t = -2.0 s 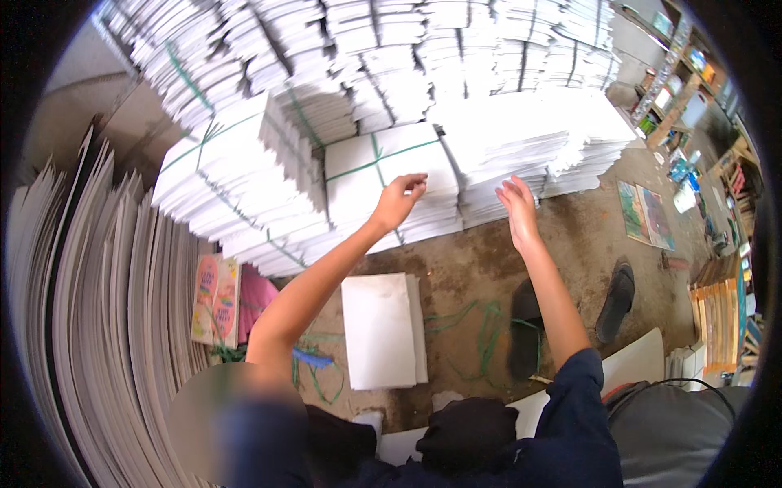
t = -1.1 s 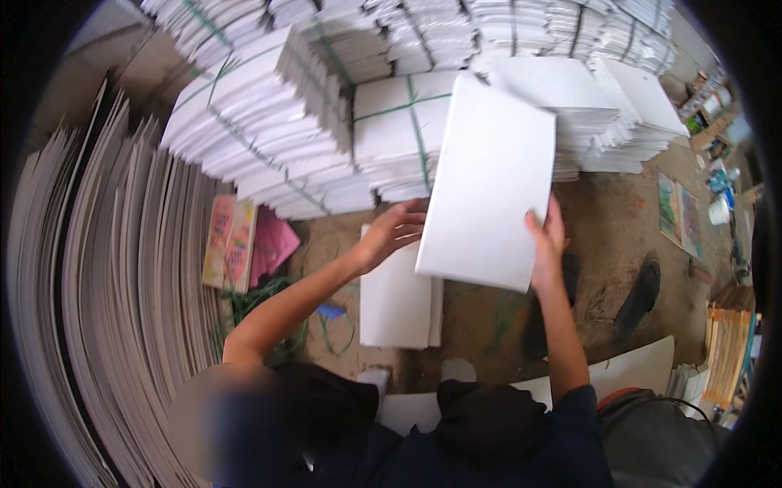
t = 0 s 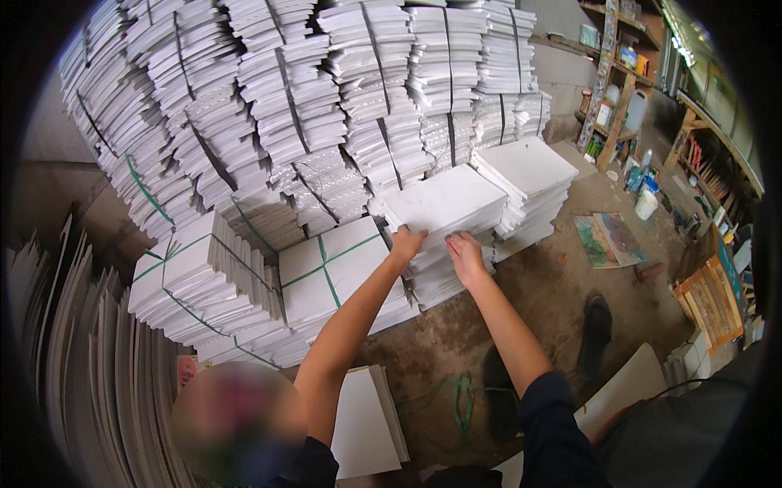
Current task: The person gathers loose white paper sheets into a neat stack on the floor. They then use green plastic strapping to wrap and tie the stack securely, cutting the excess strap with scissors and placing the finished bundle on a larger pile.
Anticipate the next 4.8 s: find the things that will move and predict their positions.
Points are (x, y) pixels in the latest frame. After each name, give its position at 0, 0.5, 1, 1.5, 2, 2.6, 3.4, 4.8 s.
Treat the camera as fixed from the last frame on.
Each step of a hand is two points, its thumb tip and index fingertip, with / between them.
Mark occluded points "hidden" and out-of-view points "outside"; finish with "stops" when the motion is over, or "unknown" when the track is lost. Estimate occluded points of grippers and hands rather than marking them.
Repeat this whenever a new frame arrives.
batch of white paper sheets: (445, 201) (452, 202) (449, 197) (447, 199) (399, 266) (350, 411) (356, 430) (356, 430)
batch of white paper sheets: hidden hidden hidden hidden hidden (430, 230) (430, 230) (343, 404)
left hand: (422, 232)/(410, 231) (445, 229)/(443, 230) (429, 214)/(408, 216) (426, 217)/(402, 216) (330, 285)/(331, 271) (334, 429)/(308, 407) (354, 374)/(330, 350) (321, 406)/(326, 394)
right hand: (455, 235)/(459, 231) (460, 213)/(456, 218) (463, 212)/(465, 215) (449, 201)/(451, 206) (420, 314)/(433, 286) (371, 419)/(388, 382) (432, 337)/(445, 324) (390, 428)/(395, 405)

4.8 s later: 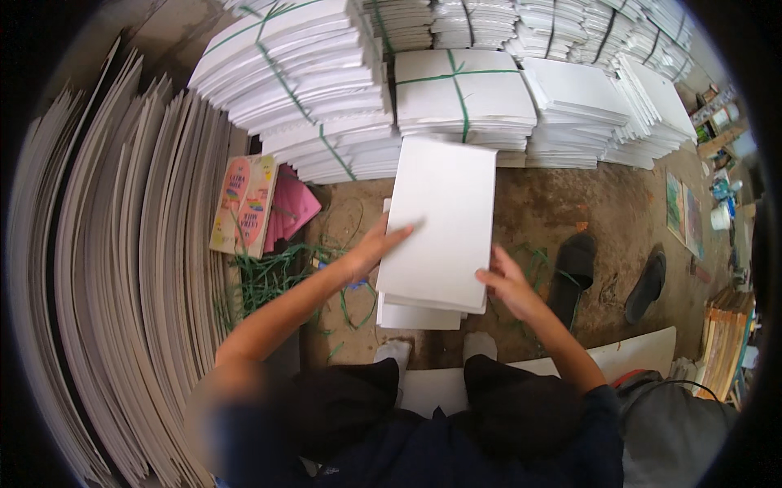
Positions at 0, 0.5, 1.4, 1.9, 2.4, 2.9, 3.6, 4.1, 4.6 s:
batch of white paper sheets: (440, 226) (433, 259) (433, 265) (433, 265) (433, 265) hidden hidden hidden hidden
batch of white paper sheets: (574, 85) (574, 85) (586, 86) (577, 70) (451, 211) (427, 265) stops
batch of white paper sheets: hidden hidden hidden hidden (578, 90) (578, 90) (569, 89) (581, 82) (468, 142)
left hand: (410, 223)/(409, 214) (419, 263)/(398, 240) (559, 88)/(540, 95) (535, 67)/(522, 74) (430, 223)/(411, 185) (432, 218)/(409, 174) (509, 89)/(500, 78) (509, 81)/(503, 73) (438, 181)/(420, 146)
right hand: (478, 272)/(481, 248) (455, 272)/(470, 249) (574, 112)/(569, 114) (571, 89)/(565, 91) (488, 266)/(487, 237) (500, 211)/(517, 197) (546, 95)/(540, 100) (563, 79)/(559, 83) (485, 216)/(495, 182)

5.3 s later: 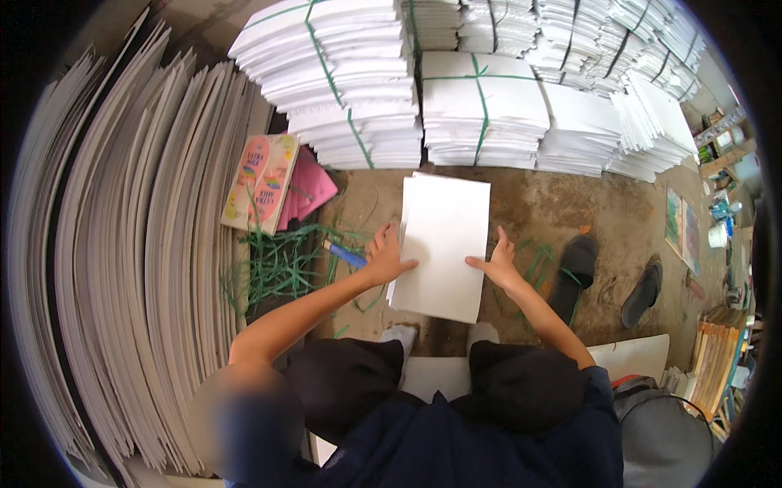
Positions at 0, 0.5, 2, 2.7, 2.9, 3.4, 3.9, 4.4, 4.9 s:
batch of white paper sheets: (441, 248) (428, 267) (428, 267) hidden hidden hidden hidden hidden hidden
batch of white paper sheets: (582, 110) (582, 106) (454, 166) (439, 240) (444, 254) stops
left hand: (414, 265)/(390, 224) (560, 126)/(545, 120) (429, 205)/(406, 170) (422, 243)/(392, 196) (505, 167)/(492, 134) (552, 140)/(522, 122) (542, 129)/(533, 130) (559, 119)/(550, 114) (567, 118)/(547, 111)
right hand: (467, 258)/(498, 227) (575, 144)/(571, 141) (461, 219)/(484, 184) (495, 229)/(516, 208) (579, 166)/(573, 166) (572, 136)/(567, 140) (577, 134)/(576, 142) (585, 126)/(582, 135) (593, 127)/(589, 136)

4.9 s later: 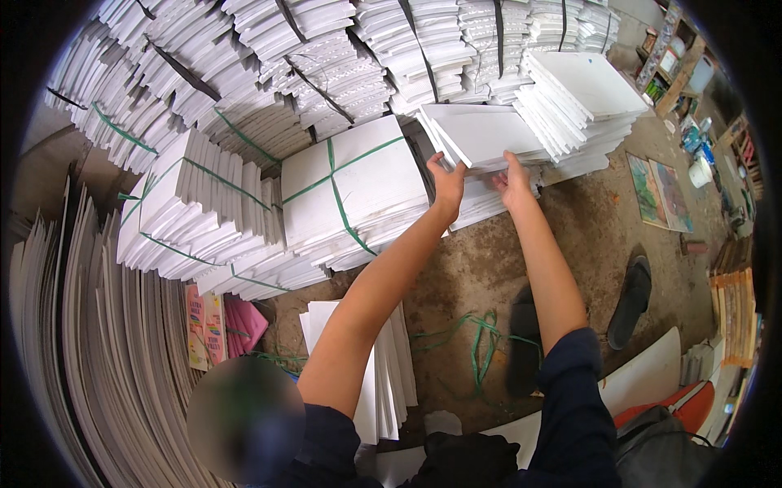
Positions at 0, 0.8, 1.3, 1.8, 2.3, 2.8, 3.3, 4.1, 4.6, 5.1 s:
batch of white paper sheets: (483, 134) (479, 132) (408, 143) (317, 236) (346, 363) (339, 368) (341, 362) (363, 353) (355, 363) (347, 372)
white paper sheet: hidden hidden (485, 135) (474, 167) stops
left hand: (464, 159)/(443, 158) (463, 157)/(438, 158) (375, 175)/(360, 163) (282, 302)/(287, 285) (287, 350)/(304, 332) (297, 345)/(323, 331) (291, 342)/(334, 336) unknown
right hand: (503, 150)/(507, 159) (503, 145)/(513, 150) (491, 156)/(509, 159) (385, 240)/(399, 224) (379, 346)/(402, 313) (380, 341)/(406, 312) (401, 336)/(400, 319) (405, 339)/(389, 338) (383, 318)/(402, 289) (365, 351)/(366, 317)

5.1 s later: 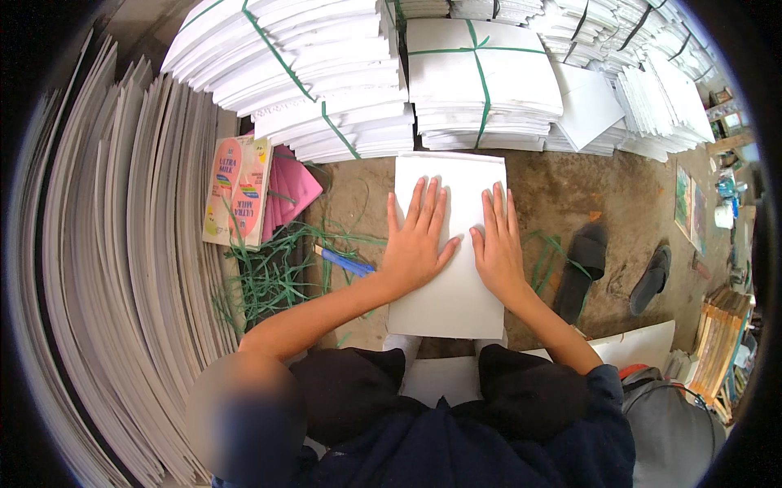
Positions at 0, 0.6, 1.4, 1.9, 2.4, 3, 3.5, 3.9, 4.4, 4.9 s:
left hand: (455, 240)/(441, 192) (473, 196)/(458, 152) (462, 191)/(431, 145) (386, 292)/(363, 265) (394, 255)/(411, 243) (385, 240)/(388, 219) (386, 238)/(394, 223) (412, 266)/(414, 256) (379, 252)/(377, 233) (371, 248)/(367, 235)
right hand: (473, 231)/(488, 195) (484, 284)/(487, 237) (456, 322)/(458, 269) (488, 255)/(493, 230) (499, 264)/(479, 254) (540, 246)/(511, 233) (524, 243)/(503, 235) (476, 270)/(466, 261) (507, 252)/(503, 232) (511, 254)/(509, 237)

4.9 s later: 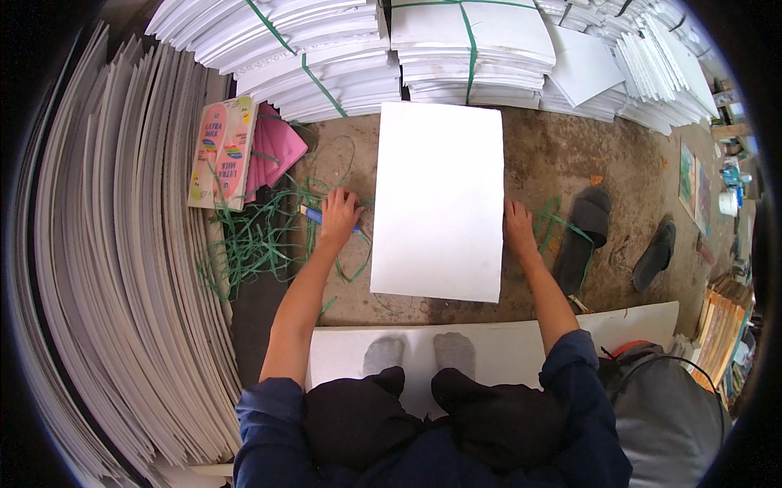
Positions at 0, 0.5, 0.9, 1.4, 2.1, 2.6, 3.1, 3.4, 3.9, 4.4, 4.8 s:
green plastic strap: (546, 222) (546, 233) (532, 237) (518, 244) (453, 237) (450, 255) (411, 269) (422, 263) (422, 240) (445, 206) (440, 195)
left hand: (359, 210)/(354, 195) (353, 210)/(346, 199) (332, 195)/(322, 194) (405, 166)/(405, 173) (429, 209)/(426, 211) (426, 218)/(423, 217) (403, 194)/(403, 186) (433, 189)/(430, 196) (403, 171)/(411, 184) (388, 221)/(389, 228) (372, 231)/(375, 240)
right hand: (507, 218)/(505, 200) (514, 228)/(519, 228) (537, 214)/(549, 231) (491, 144)/(489, 169) (464, 164)/(452, 171) (458, 178)/(450, 193) (429, 194)/(419, 205) (429, 208)/(433, 202) (473, 210)/(467, 200) (620, 108)/(622, 107) (690, 81)/(690, 83)

